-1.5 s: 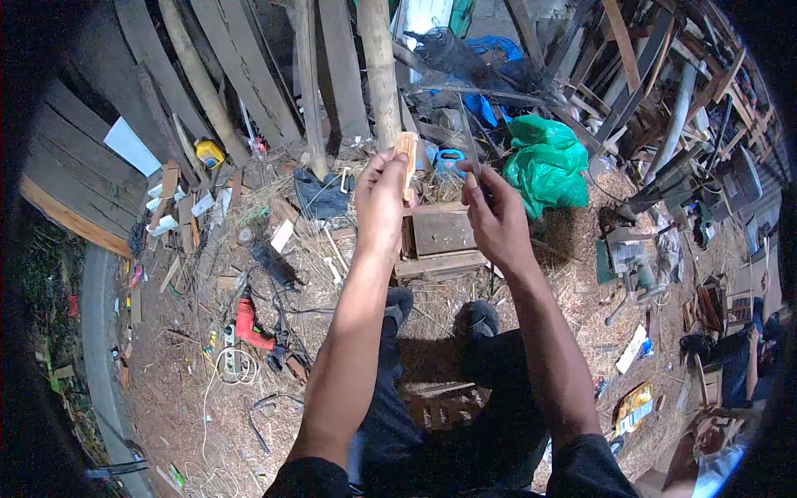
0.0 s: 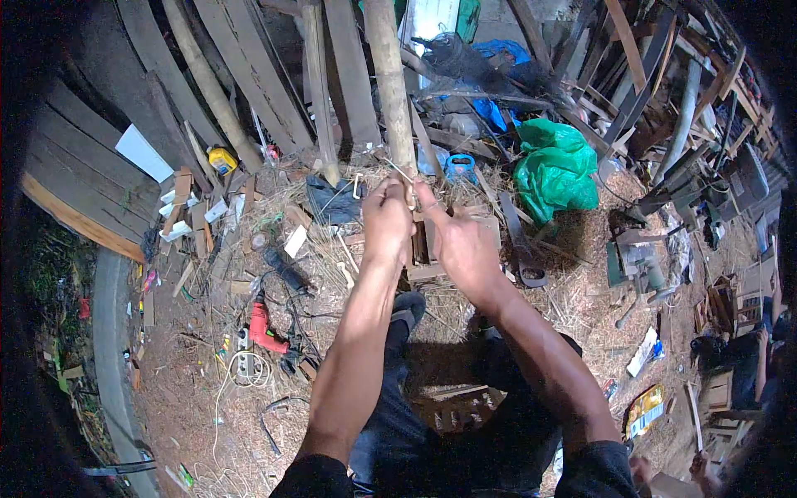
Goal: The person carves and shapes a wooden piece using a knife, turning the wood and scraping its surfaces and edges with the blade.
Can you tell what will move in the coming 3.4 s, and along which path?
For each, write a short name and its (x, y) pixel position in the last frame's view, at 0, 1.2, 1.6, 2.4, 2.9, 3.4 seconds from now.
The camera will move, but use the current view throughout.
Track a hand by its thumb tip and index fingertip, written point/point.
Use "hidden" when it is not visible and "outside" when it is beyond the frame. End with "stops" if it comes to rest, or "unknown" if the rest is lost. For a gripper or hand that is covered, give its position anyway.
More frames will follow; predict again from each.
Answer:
small pale wooden piece: (410, 199) (399, 184) (396, 186) (415, 201) (423, 198) (421, 186)
carving knife: (406, 177) (413, 179) (407, 183) (413, 186) (435, 195) (423, 182)
left hand: (396, 179)/(410, 184) (389, 173)/(398, 156) (387, 173)/(401, 162) (404, 186)/(419, 190) (416, 183)/(428, 190) (413, 181)/(429, 171)
right hand: (441, 232)/(423, 182) (457, 224)/(433, 184) (442, 231)/(424, 185) (444, 230)/(431, 188) (448, 219)/(453, 211) (448, 219)/(448, 205)

